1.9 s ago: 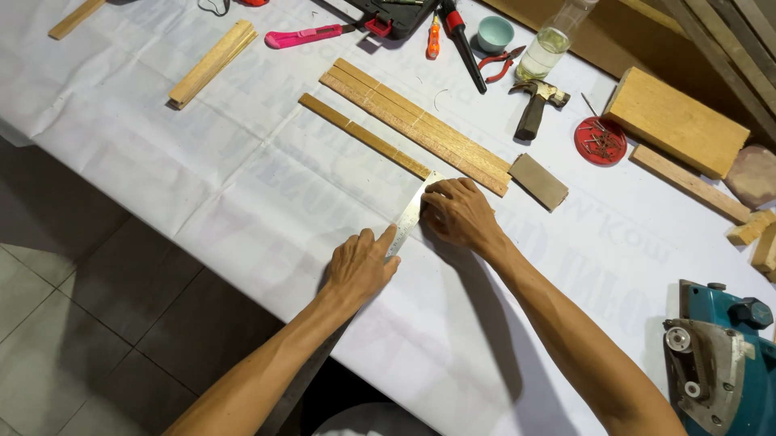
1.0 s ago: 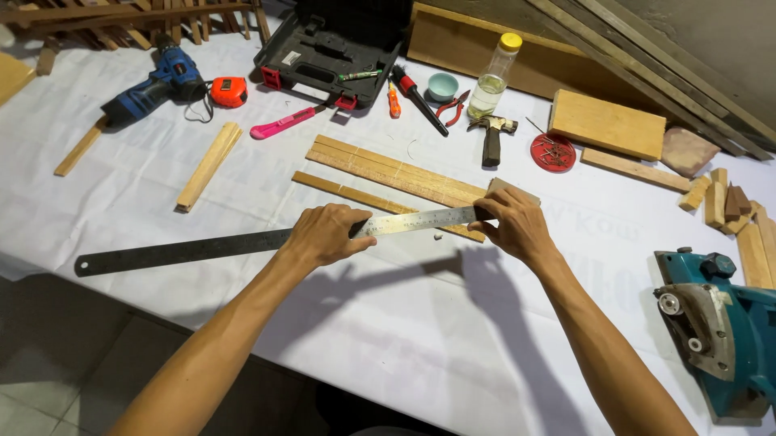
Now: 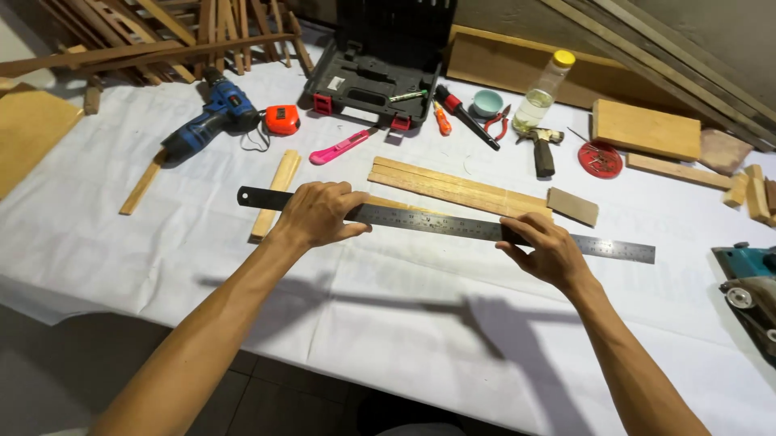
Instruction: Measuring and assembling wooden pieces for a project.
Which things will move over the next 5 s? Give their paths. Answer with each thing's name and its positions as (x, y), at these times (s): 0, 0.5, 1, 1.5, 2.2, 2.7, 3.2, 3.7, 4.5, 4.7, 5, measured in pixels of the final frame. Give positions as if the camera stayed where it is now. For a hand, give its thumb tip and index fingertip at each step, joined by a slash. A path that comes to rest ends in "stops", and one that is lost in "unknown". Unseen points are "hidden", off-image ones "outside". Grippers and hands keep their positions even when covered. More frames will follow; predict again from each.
long steel ruler: (446, 225) (323, 174) (243, 150) (170, 64) outside outside outside outside stops
long marked wooden strip: (406, 207) (406, 207) (406, 207) (406, 207) (406, 207) (406, 207) (406, 207) (406, 207) (406, 207) (406, 207) (414, 178)
left hand: (366, 232)/(363, 201) (272, 212)/(252, 189) (240, 171)/(227, 166) (166, 106)/(164, 118) (97, 31)/(97, 36) (99, 38)/(101, 38) (93, 34)/(69, 16) (171, 69)/(168, 63) (367, 221)/(373, 211) (383, 218)/(387, 206) (389, 210)/(389, 196)
right hand: (499, 245)/(502, 221) (357, 181)/(352, 161) (285, 158)/(276, 134) (188, 75)/(172, 46) (81, 6)/outside (89, 8)/outside (102, 8)/outside (186, 70)/(184, 53) (395, 230)/(404, 218) (430, 236)/(438, 222) (463, 225)/(465, 215)

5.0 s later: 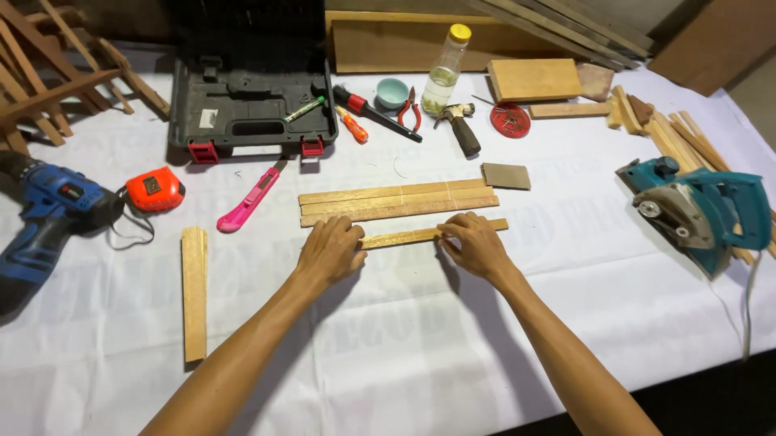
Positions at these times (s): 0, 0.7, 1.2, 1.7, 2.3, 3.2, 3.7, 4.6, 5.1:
long marked wooden strip: (406, 237) (402, 224) (403, 223) (428, 217) stops
small white chalk piece: (476, 238) (476, 238) (476, 238) (476, 238) (477, 239) (387, 228) (258, 258) (215, 178) (216, 182)
left hand: (362, 256)/(356, 242) (354, 232)/(353, 229) (356, 234)/(357, 225) (451, 250)/(445, 245) (470, 243)/(470, 242) (386, 231)/(382, 236) (255, 263)/(253, 263) (214, 182)/(208, 176) (210, 185)/(203, 181)
right hand: (442, 242)/(440, 230) (431, 224)/(433, 219) (434, 231)/(435, 221) (493, 248)/(488, 236) (484, 250)/(483, 239) (396, 239)/(391, 231) (273, 264)/(262, 259) (233, 200)/(221, 177) (239, 197)/(235, 192)

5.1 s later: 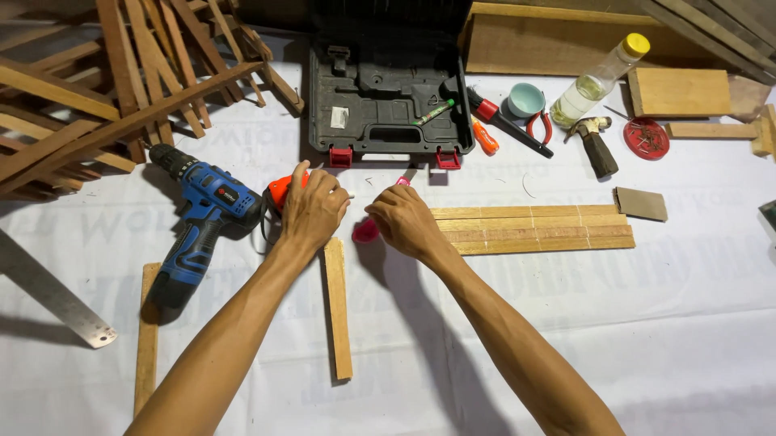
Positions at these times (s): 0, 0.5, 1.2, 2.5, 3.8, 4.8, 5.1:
short wooden strip: (338, 309) (338, 309) (328, 305) (533, 259) (378, 292) (363, 285) (363, 285)
left hand: (348, 202)/(342, 198) (327, 280)/(318, 278) (338, 318)/(321, 297) (546, 285)/(547, 281) (400, 314)/(382, 292) (461, 289)/(455, 272) (497, 264)/(491, 257)
right hand: (375, 217)/(371, 212) (354, 289)/(343, 276) (356, 304)/(329, 293) (541, 264)/(556, 244) (417, 301)/(396, 279) (486, 278)/(479, 255) (544, 260)/(544, 246)

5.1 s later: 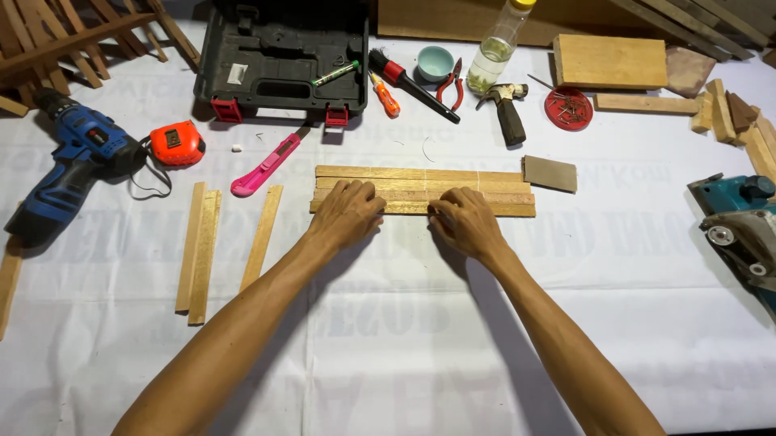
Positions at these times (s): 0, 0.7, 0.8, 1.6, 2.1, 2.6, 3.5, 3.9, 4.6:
long marked wooden strip: (421, 174) (418, 175) (420, 175) (419, 195) (529, 270) (641, 270) (658, 252) stops
left hand: (380, 220)/(375, 213) (376, 173)/(373, 171) (375, 173)/(373, 171) (386, 207)/(377, 201) (515, 282)/(511, 275) (654, 288)/(646, 281) (687, 266)/(666, 243) (683, 272)/(657, 241) (680, 280)/(661, 250)
right hand: (433, 220)/(434, 206) (442, 177)/(445, 173) (442, 177)/(446, 173) (445, 196)/(443, 188) (563, 270)/(561, 261) (669, 244)/(668, 223) (666, 237)/(665, 210) (677, 248)/(668, 216) (672, 259)/(668, 231)

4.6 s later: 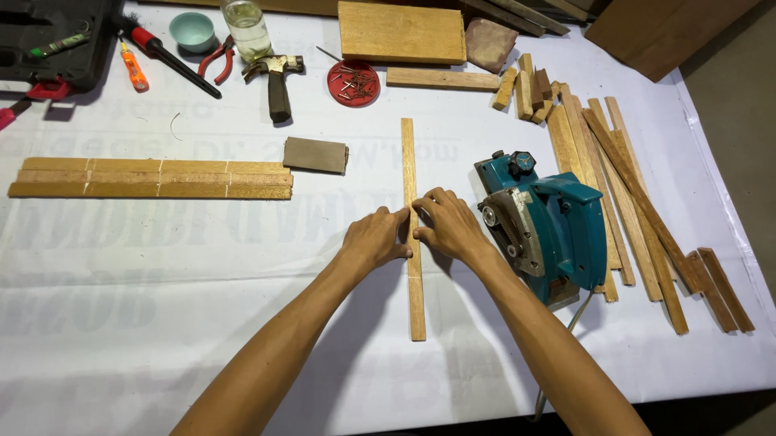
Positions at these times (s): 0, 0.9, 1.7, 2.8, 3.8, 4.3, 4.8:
long marked wooden strip: (156, 166) (156, 166) (156, 166) (95, 147) (353, 203) (334, 248) (357, 244)
left hand: (409, 257)/(403, 227) (285, 255)/(281, 238) (76, 205)/(65, 178) (25, 171)/(19, 151) (323, 246)/(323, 239) (318, 268)/(325, 259) (353, 262)/(352, 253)
right hand: (415, 236)/(416, 207) (346, 236)/(339, 214) (147, 210)/(139, 181) (91, 150)/(73, 138) (352, 208)/(346, 180) (334, 231)/(335, 208) (352, 233)/(354, 207)

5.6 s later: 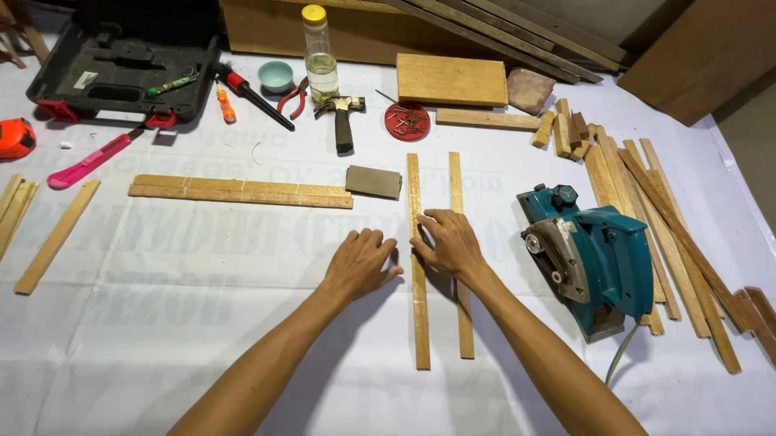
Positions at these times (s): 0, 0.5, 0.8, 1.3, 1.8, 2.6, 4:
long marked wooden strip: (417, 260) (414, 243) stops
folded brown sandpaper: (373, 182) (378, 183) (376, 185) (338, 167) (245, 187) (197, 130) (174, 128)
left hand: (400, 274)/(389, 248) (358, 181)/(365, 159) (356, 175)/(361, 159) (302, 163)/(305, 160) (220, 208)/(215, 199) (163, 126)/(168, 112) (170, 155)/(168, 155)
right hand: (413, 242)/(422, 220) (385, 191)/(387, 165) (385, 184)/(383, 164) (347, 173)/(343, 142) (265, 201)/(251, 183) (208, 124)/(209, 109) (225, 168)/(223, 147)

